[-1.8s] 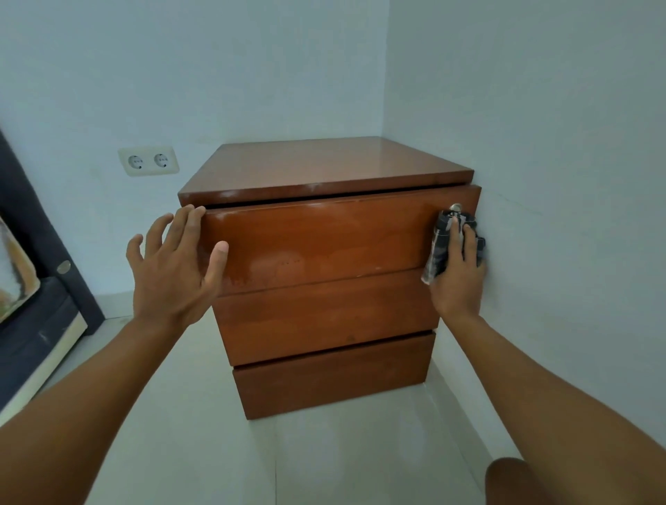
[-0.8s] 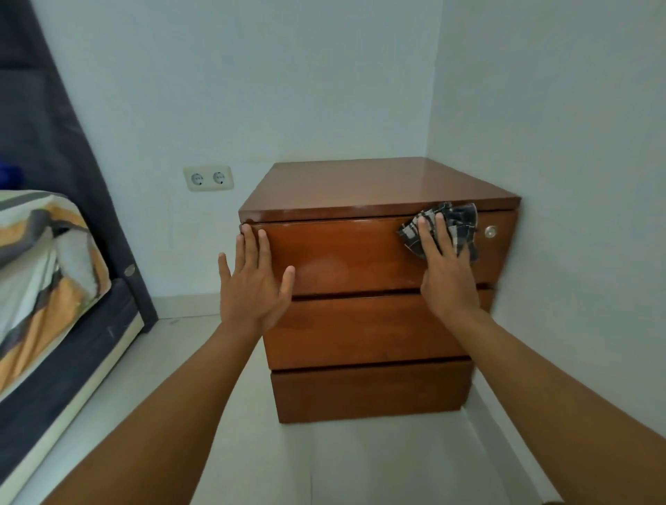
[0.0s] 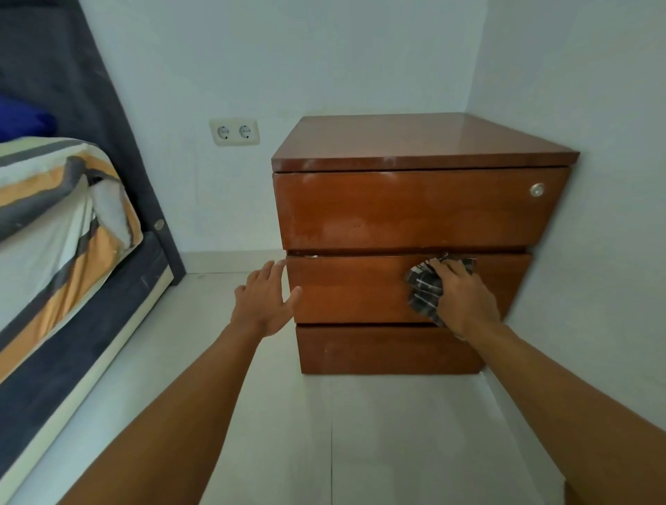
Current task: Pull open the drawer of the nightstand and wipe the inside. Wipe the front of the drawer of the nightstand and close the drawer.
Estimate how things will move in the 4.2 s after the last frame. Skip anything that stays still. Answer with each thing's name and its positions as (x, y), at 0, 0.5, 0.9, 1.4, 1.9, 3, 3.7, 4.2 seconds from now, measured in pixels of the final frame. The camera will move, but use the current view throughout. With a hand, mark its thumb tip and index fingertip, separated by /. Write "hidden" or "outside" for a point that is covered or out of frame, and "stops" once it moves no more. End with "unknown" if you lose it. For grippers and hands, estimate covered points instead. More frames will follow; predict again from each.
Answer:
dark plaid cloth: (431, 287) (407, 287) (410, 286) (417, 292) (412, 290) (383, 267) (300, 260) (422, 260)
plain wooden drawer: (402, 288) (402, 288) (407, 289) (411, 291) (410, 290) (413, 302) stops
left hand: (301, 284)/(282, 259) (309, 279)/(291, 251) (311, 274)/(296, 246) (315, 285)/(298, 253) (320, 287)/(299, 250) (298, 288)/(291, 259) (276, 299)/(284, 263) (294, 287)/(287, 258)
right hand: (440, 301)/(437, 260) (421, 295)/(416, 251) (422, 293)/(419, 251) (432, 303)/(424, 250) (431, 299)/(422, 251) (408, 259)/(393, 235) (300, 281)/(298, 257) (424, 279)/(423, 254)

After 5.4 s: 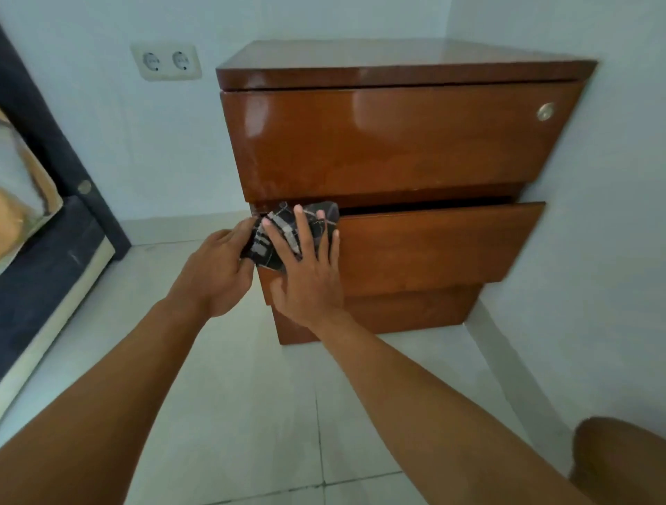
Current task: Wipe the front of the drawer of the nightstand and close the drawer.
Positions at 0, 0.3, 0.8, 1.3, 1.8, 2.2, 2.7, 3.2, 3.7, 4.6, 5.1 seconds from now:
dark plaid cloth: (291, 232) (303, 226) (423, 212) (452, 198) (502, 185) (474, 203) (323, 230) (477, 226) (410, 264) (416, 268) (469, 282)
left hand: (249, 253)/(261, 215) (272, 232)/(255, 202) (288, 237)/(254, 205) (290, 243)/(253, 209) (296, 241)/(256, 207) (293, 243)/(258, 209) (269, 241)/(254, 209) (282, 240)/(256, 208) (284, 242)/(254, 209) (287, 240)/(254, 207) (290, 242)/(252, 207)
right hand: (272, 269)/(271, 225) (286, 254)/(291, 218) (409, 233)/(419, 199) (449, 216)/(446, 189) (500, 202)/(504, 177) (471, 226)/(472, 200) (304, 270)/(301, 237) (441, 254)/(459, 225) (401, 288)/(404, 265) (439, 288)/(419, 265) (469, 292)/(482, 279)

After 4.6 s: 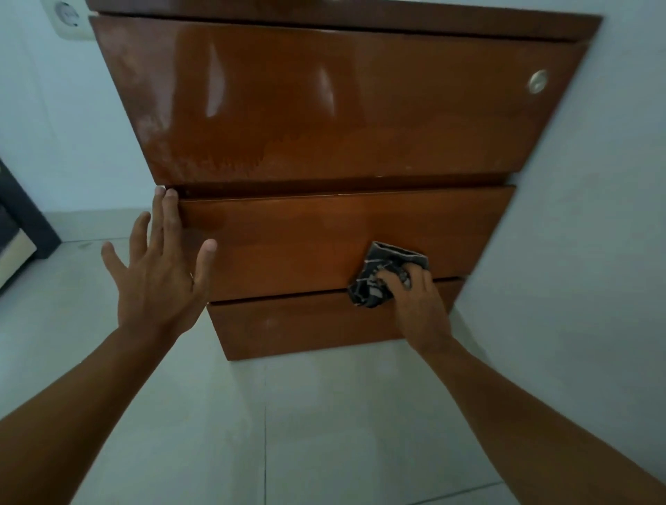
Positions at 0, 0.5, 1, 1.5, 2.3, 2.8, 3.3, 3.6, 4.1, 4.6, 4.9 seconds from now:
dark plaid cloth: (383, 272) (443, 288) (372, 336) (359, 344) (366, 349) (252, 286) (228, 315) (272, 315) (405, 297) (438, 292) (319, 327)
plain wooden drawer: (333, 321) (333, 321) (333, 321) (332, 320) (343, 332) (347, 336) stops
left hand: (211, 237)/(169, 192) (216, 240)/(166, 193) (237, 338)/(214, 306) (262, 329)/(233, 296) (268, 332)/(241, 316) (227, 357)/(213, 311) (218, 356)/(212, 308) (240, 358)/(219, 310) (243, 358)/(218, 311) (238, 361)/(219, 311) (235, 366)/(218, 314)
right hand: (409, 295)/(387, 269) (443, 300)/(457, 284) (381, 340)/(380, 283) (366, 344)/(369, 281) (374, 347)/(367, 305) (276, 308)/(253, 273) (225, 335)/(236, 305) (278, 331)/(282, 303) (412, 312)/(416, 285) (453, 299)/(456, 286) (352, 338)/(328, 310)

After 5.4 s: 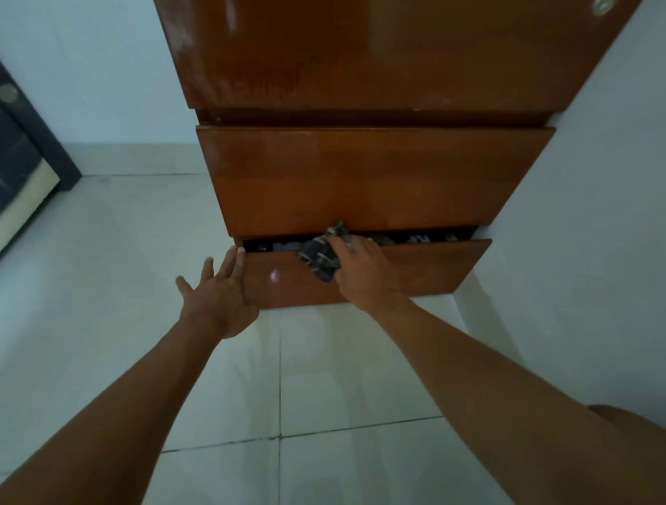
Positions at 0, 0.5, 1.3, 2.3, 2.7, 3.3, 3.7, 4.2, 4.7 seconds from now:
dark plaid cloth: (324, 254) (451, 240) (384, 280) (254, 262) (267, 275) (272, 270) (336, 274) (428, 270) (428, 260)
plain wooden drawer: (360, 273) (360, 273) (355, 265) (351, 259) stops
left hand: (253, 296)/(240, 245) (255, 296)/(241, 244) (267, 290)/(242, 245) (228, 282)/(234, 239) (233, 285)/(237, 240) (236, 287)/(238, 241) (243, 292)/(238, 240) (247, 294)/(240, 242) (254, 293)/(237, 235)
right hand: (346, 273)/(337, 238) (462, 252)/(470, 232) (399, 288)/(419, 242) (256, 269)/(268, 235) (272, 275)/(271, 267) (256, 303)/(254, 280) (329, 299)/(325, 286) (422, 282)/(440, 254) (425, 258)/(441, 255)

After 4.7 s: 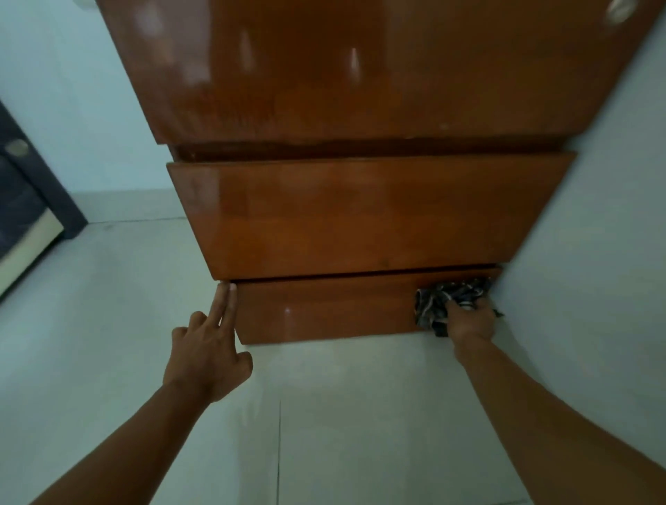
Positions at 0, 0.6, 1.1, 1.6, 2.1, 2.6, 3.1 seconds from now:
dark plaid cloth: (447, 303) outside hidden hidden hidden hidden outside
left hand: (246, 351)/(229, 283) outside/(451, 24) unknown
right hand: (443, 302)/(462, 298) outside unknown

